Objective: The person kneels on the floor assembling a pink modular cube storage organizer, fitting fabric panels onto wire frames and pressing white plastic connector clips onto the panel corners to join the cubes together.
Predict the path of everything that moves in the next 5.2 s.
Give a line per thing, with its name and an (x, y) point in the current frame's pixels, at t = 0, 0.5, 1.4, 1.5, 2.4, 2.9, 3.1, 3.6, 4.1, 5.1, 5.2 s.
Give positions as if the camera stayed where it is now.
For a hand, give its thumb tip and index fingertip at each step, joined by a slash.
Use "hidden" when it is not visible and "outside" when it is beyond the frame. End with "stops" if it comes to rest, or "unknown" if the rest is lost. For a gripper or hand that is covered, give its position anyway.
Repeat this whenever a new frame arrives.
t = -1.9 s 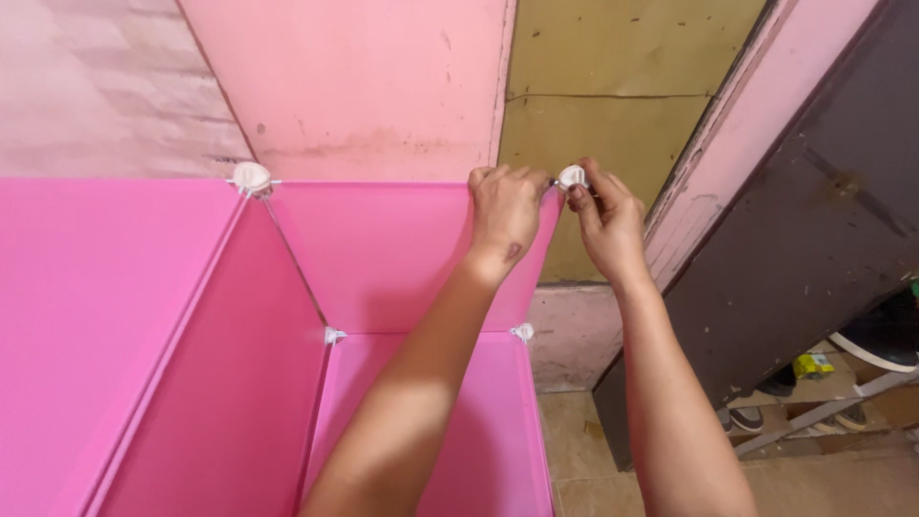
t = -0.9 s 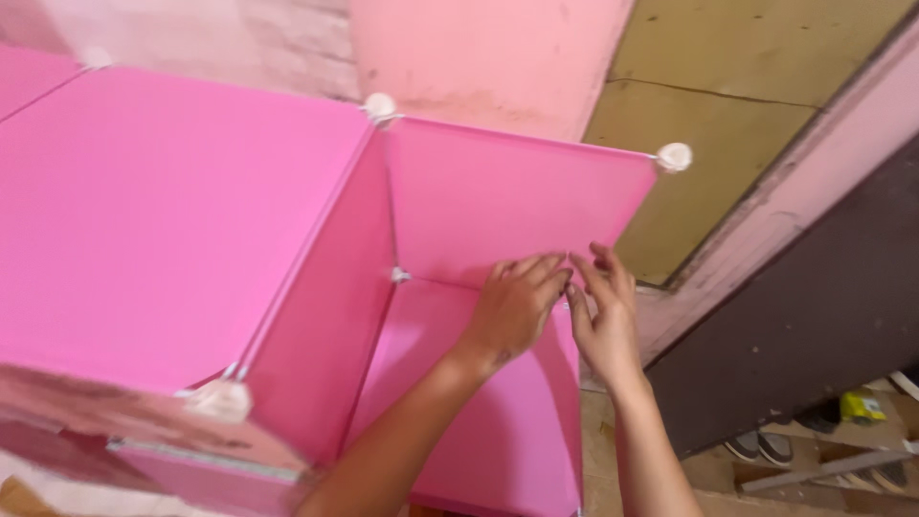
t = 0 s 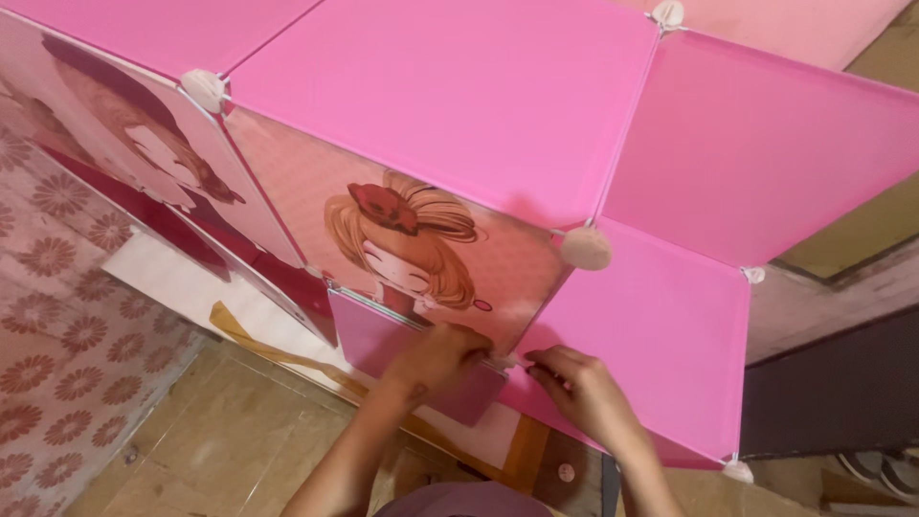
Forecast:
plain pink panel: (402, 356) (410, 358) (412, 370) (412, 372) (548, 446) (672, 515) outside outside outside outside outside
left hand: (484, 357)/(492, 347) (439, 360)/(451, 350) (433, 362)/(450, 348) (434, 363)/(450, 348) (508, 401)/(515, 386) (651, 436)/(652, 426) (716, 430)/(725, 413) outside outside outside outside
right hand: (534, 375)/(528, 359) (498, 391)/(491, 364) (496, 396)/(493, 368) (497, 395)/(492, 367) (635, 417)/(631, 395) (743, 455)/(755, 445) (877, 486)/(891, 484) outside outside outside outside

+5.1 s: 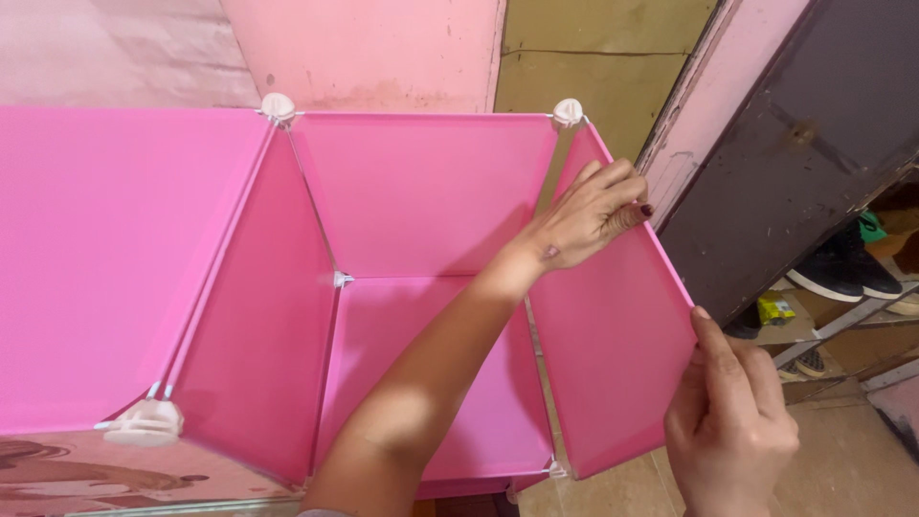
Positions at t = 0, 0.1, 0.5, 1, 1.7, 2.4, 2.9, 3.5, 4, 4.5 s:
plain pink panel: (610, 316) (606, 314) (600, 314) (598, 312) (592, 308) (590, 301) (586, 298) (588, 300) (596, 301) (586, 298)
left hand: (649, 212)/(636, 208) (646, 211)/(633, 208) (643, 206)/(629, 206) (640, 204)/(626, 207) (581, 141)/(582, 120) (569, 107)/(565, 117) (568, 110)/(567, 117) (567, 126)/(560, 100) (571, 136)/(584, 131) (572, 134)/(584, 130)
right hand: (707, 352)/(703, 312) (702, 347)/(697, 311) (689, 345)/(687, 312) (689, 344)/(686, 308) (683, 347)/(682, 309) (686, 352)/(683, 309) (679, 341)/(676, 304) (681, 330)/(676, 293) (683, 322)/(680, 289) (677, 329)/(673, 296)

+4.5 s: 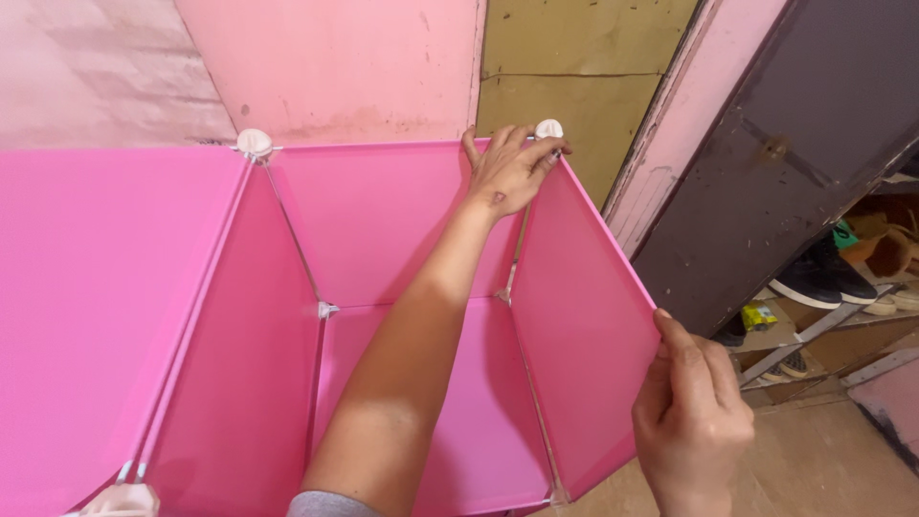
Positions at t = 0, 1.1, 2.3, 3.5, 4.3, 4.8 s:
plain pink panel: (579, 319) (576, 321) (590, 310) (598, 310) (598, 317) (603, 326)
left hand: (555, 155)/(566, 151) (546, 138)/(541, 116) (572, 491)/(553, 449) (567, 495)/(555, 463) (561, 494)/(554, 474) (560, 494)/(556, 472)
right hand: (672, 349)/(665, 316) (672, 356)/(662, 330) (661, 344)/(703, 322) (576, 475)/(582, 468) (571, 466)/(575, 467) (569, 468)/(570, 465)

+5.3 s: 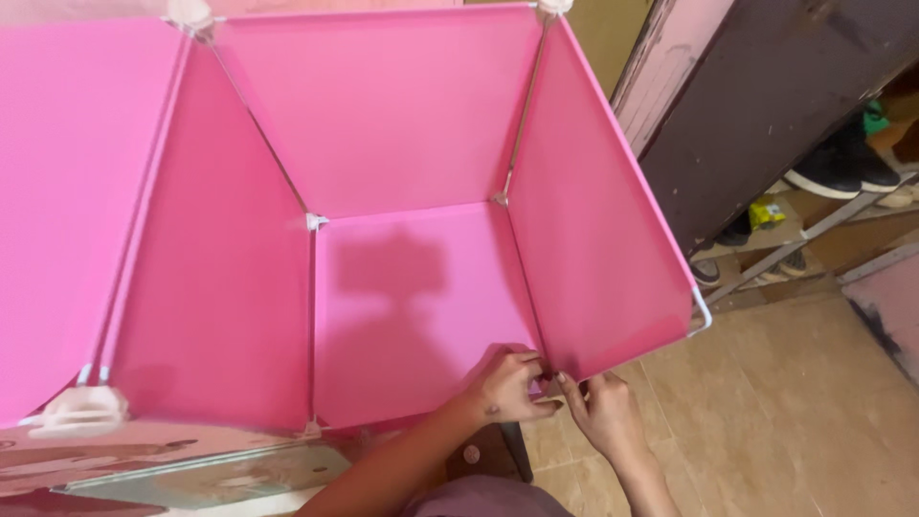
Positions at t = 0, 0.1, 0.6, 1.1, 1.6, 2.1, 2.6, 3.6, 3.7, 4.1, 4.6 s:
plain pink panel: (592, 227) (587, 227) (585, 244) (576, 249) (587, 226) (578, 223) stops
mint door panel with blonde girl print: (223, 481) (223, 481) (223, 481) (223, 481) (223, 481) (223, 481) (223, 481) (266, 460) (267, 458) (259, 458) (270, 473)
left hand: (549, 399)/(544, 381) (547, 372)/(547, 358) (611, 106)/(619, 78) (602, 123)/(602, 119) (594, 152)/(603, 85) (473, 328)/(477, 316) (303, 443)/(296, 434) (238, 482)/(224, 437) (237, 482)/(225, 438) (234, 482)/(223, 438) (227, 485)/(227, 461)
right hand: (564, 378)/(574, 375) (568, 375)/(581, 364) (731, 365)/(656, 276) (666, 335)/(642, 303) (646, 305)/(714, 268) (519, 360)/(502, 358) (376, 426)/(353, 413) (325, 468)/(299, 422) (324, 469)/(300, 422) (313, 472)/(291, 428) (312, 464)/(280, 443)

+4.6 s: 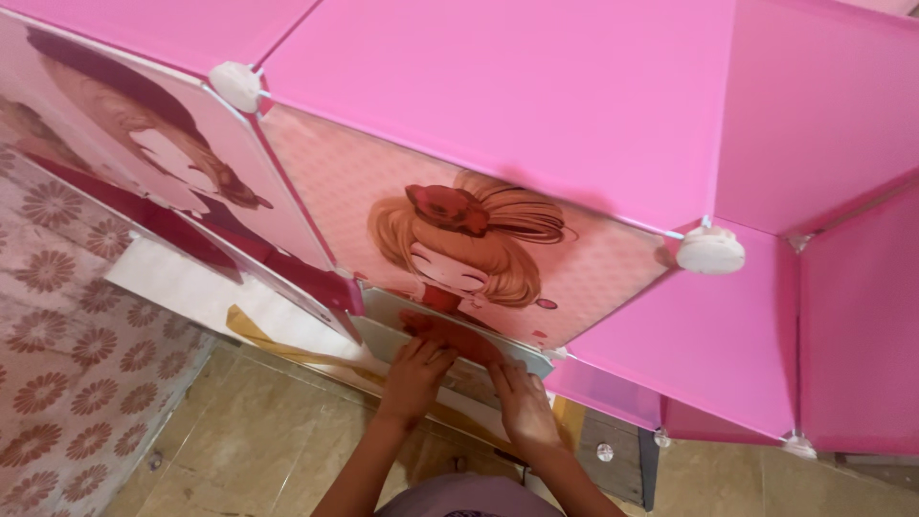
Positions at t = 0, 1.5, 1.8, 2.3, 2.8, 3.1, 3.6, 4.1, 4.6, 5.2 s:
mint door panel with blonde girl print: (457, 381) (772, 488) (848, 453) (859, 418) (859, 418) (860, 417) (855, 418) stops
left hand: (445, 371)/(454, 352) (595, 351)/(605, 328) (662, 316)/(689, 287) (713, 275)/(731, 239) (726, 273)/(733, 257) (735, 273)/(755, 239) (750, 289)/(754, 262) (756, 285)/(755, 264) stops
right hand: (510, 397)/(492, 364) (893, 472)/(911, 464) outside outside outside outside outside outside outside outside

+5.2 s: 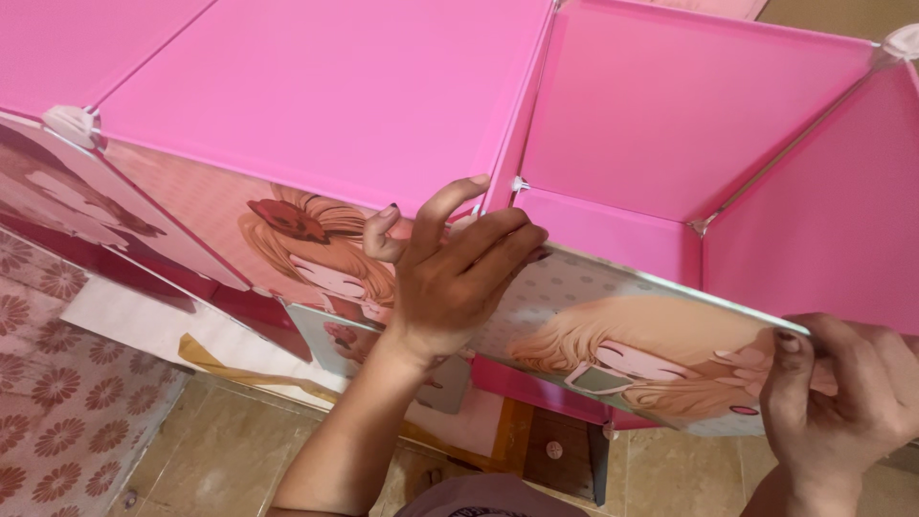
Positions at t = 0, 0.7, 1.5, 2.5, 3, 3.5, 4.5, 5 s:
mint door panel with blonde girl print: (643, 355) (658, 358) (640, 356) (632, 367) (633, 371) (640, 372) (625, 376) (656, 387)
left hand: (544, 248)/(539, 230) (538, 244)/(540, 235) (490, 254)/(489, 234) (457, 300)/(469, 274) (461, 311)/(466, 283) (447, 288)/(445, 274) (432, 263)/(453, 228) (514, 296)/(519, 258)
right hand: (799, 336)/(797, 336) (629, 288)/(637, 256) (591, 296)/(563, 259) (534, 304)/(503, 258) (494, 326)/(492, 273) (518, 284)/(522, 250) (514, 290)/(495, 266) (554, 313)/(561, 274)

